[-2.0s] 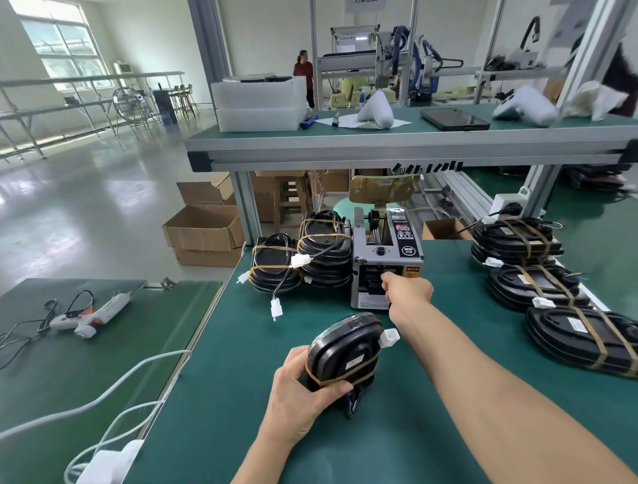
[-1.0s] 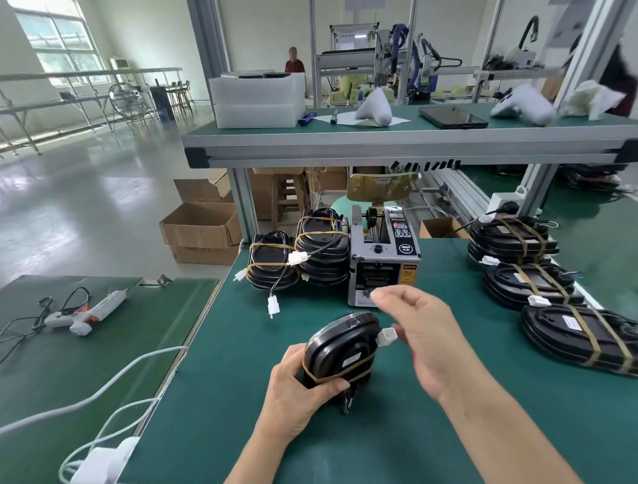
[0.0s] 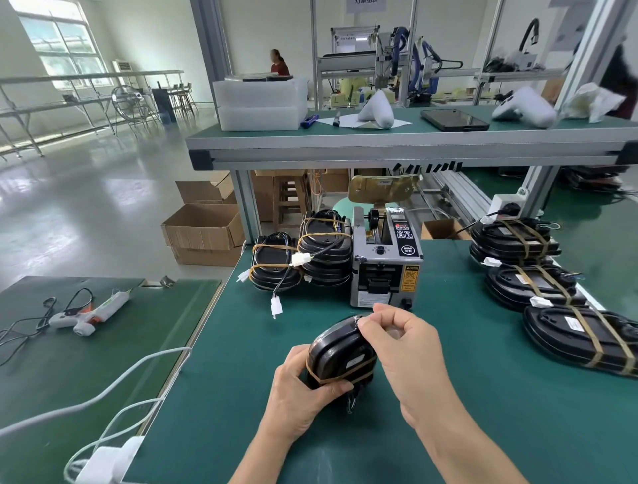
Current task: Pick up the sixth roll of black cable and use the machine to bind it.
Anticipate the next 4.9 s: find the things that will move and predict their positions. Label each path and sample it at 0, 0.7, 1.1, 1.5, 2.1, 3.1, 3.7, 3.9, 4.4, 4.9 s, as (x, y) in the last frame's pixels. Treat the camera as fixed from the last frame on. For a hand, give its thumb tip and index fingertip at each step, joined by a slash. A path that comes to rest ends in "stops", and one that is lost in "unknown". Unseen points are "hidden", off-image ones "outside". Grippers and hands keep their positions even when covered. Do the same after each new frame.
black oval cable bundle with rubber bands: (342, 357) (342, 358) (342, 358) (342, 359) (343, 357) (364, 346) stops
right hand: (357, 322)/(361, 323) (354, 323)/(357, 321) (360, 322)/(357, 316) (359, 324)/(357, 316) (354, 320)/(359, 307) (318, 332)/(322, 326) (394, 278)/(393, 285) (386, 283)/(391, 281) (384, 280)/(394, 280) (381, 281)/(393, 281)

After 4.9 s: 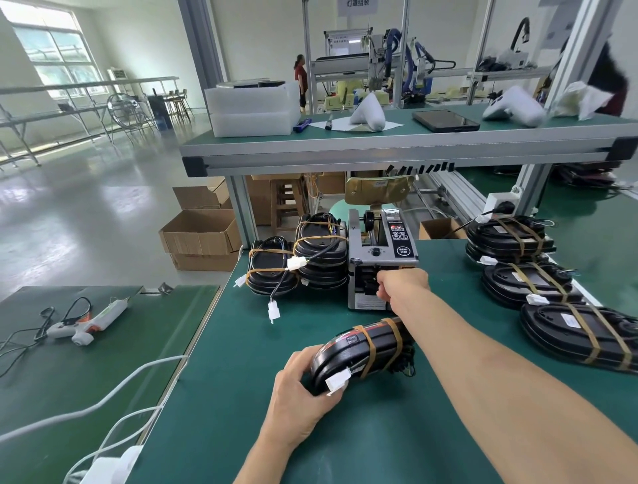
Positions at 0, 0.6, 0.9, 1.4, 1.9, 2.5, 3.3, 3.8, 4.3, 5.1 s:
right hand: (378, 282)/(389, 282) (358, 342)/(356, 345) (358, 338)/(356, 347) (359, 338)/(356, 348) (352, 335)/(360, 350) (391, 282)/(383, 290) (376, 282)/(383, 283) (377, 279)/(388, 281) (406, 290)/(406, 295) (404, 319)/(404, 323)

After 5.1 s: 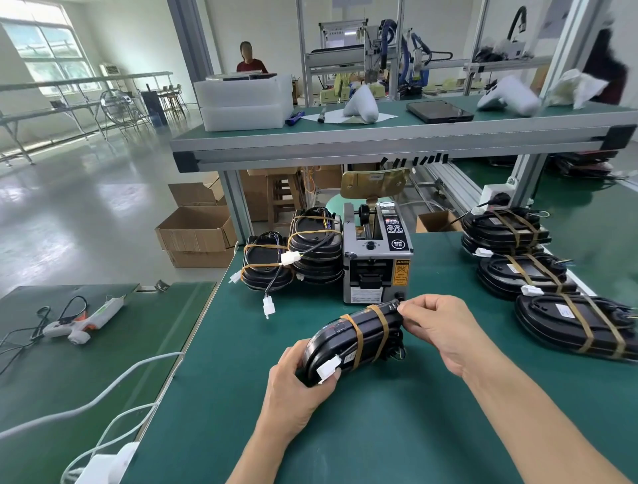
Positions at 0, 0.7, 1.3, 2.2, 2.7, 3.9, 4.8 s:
left hand: (336, 371)/(327, 346) (337, 372)/(327, 350) (336, 373)/(327, 348) (343, 380)/(331, 353) (357, 394)/(326, 325) (339, 365)/(329, 348) (338, 365)/(329, 348)
right hand: (399, 312)/(399, 316) (398, 306)/(401, 319) (394, 302)/(403, 320) (384, 294)/(375, 315) (349, 281)/(362, 294) (380, 284)/(374, 286) (375, 274)/(373, 278)

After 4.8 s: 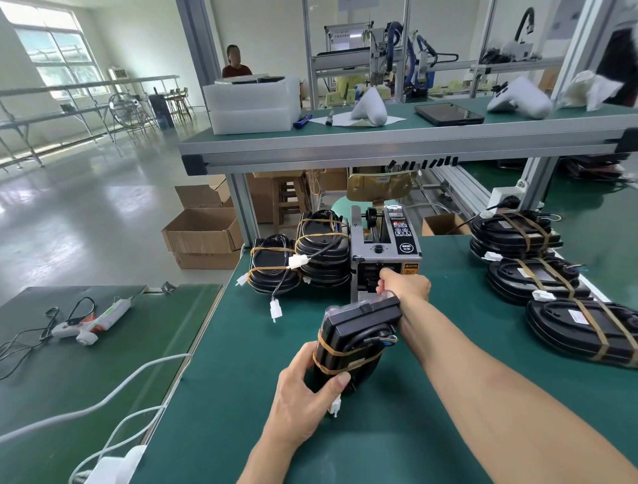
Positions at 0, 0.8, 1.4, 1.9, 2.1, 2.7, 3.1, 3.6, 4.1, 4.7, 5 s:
black oval cable bundle with rubber bands: (355, 341) (356, 342) (354, 343) (353, 344) (354, 343) (354, 346) (354, 345) (351, 344) (315, 331) (252, 255) (268, 245)
left hand: (346, 370)/(337, 353) (347, 368)/(335, 351) (346, 368)/(335, 354) (346, 369)/(335, 355) (347, 370)/(335, 353) (347, 370)/(338, 354) (348, 369)/(338, 354) (345, 370)/(335, 355) (307, 351)/(314, 346) (230, 246)/(242, 263) (246, 231)/(252, 256)
right hand: (383, 278)/(380, 282) (383, 292)/(385, 299) (371, 308)/(372, 311) (373, 309)/(373, 314) (373, 308)/(375, 314) (369, 301)/(382, 295) (371, 302)/(377, 288) (387, 291)/(385, 272) (371, 362)/(366, 351) (366, 369)/(364, 359) (367, 372)/(363, 361)

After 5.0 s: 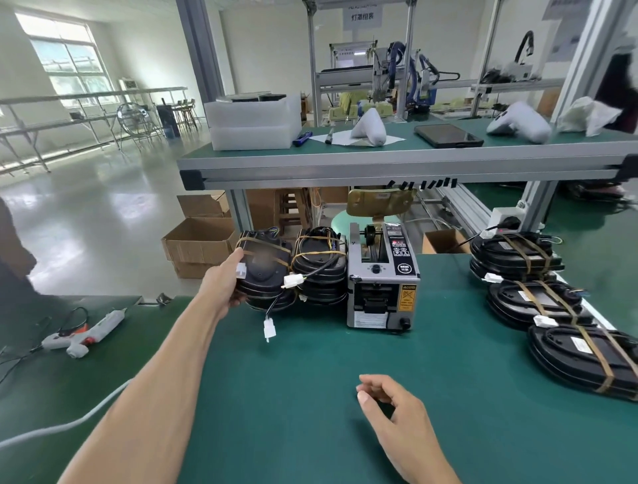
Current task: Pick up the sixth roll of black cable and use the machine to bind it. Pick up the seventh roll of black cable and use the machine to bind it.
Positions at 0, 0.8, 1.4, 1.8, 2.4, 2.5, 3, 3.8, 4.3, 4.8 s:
black oval cable bundle with rubber bands: (590, 358) (590, 358) (590, 358) (590, 358) (590, 358) (590, 358) (590, 358) (602, 360) (593, 365) (371, 365)
left hand: (242, 247)/(248, 273) (224, 250)/(244, 279) (234, 265)/(240, 270) (271, 258)/(243, 256) (271, 263)/(235, 260) (269, 264)/(233, 261) (298, 378)/(304, 383) (317, 401)/(319, 425) (320, 403)/(323, 425) (342, 428)/(337, 388)
right hand: (361, 399)/(358, 387) (359, 397)/(358, 388) (360, 397)/(359, 388) (360, 396)/(359, 388) (361, 396)/(359, 388) (360, 396)/(359, 388) (361, 396)/(357, 387) (576, 343)/(567, 368) (540, 362)/(537, 377) (349, 432)/(356, 401)

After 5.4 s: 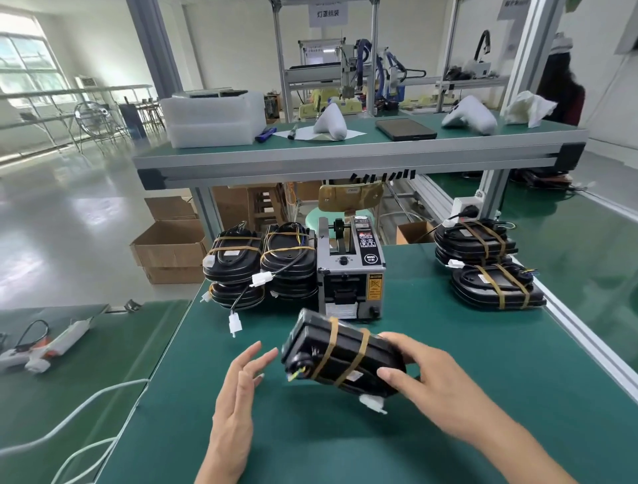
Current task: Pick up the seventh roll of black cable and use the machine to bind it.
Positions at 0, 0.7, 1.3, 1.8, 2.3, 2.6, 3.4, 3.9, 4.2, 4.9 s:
black oval cable bundle with rubber bands: (344, 357) (338, 376) (334, 383) (333, 383) (332, 383) (332, 385) (336, 390) stops
left hand: (243, 367)/(274, 352) (298, 388)/(305, 368) (309, 406)/(308, 376) (309, 404)/(306, 375) (309, 401)/(307, 373) (309, 399)/(307, 372) (307, 401)/(305, 382) (309, 400)/(301, 386) (307, 402)/(302, 387) (310, 400)/(306, 379)
right hand: (382, 370)/(374, 341) (368, 380)/(355, 334) (358, 297)/(354, 293) (352, 288)/(351, 289) (348, 287)/(353, 290) (344, 294)/(339, 297) (304, 379)/(308, 394) (302, 376)/(308, 394) (303, 376)/(309, 394) (295, 373)/(308, 389)

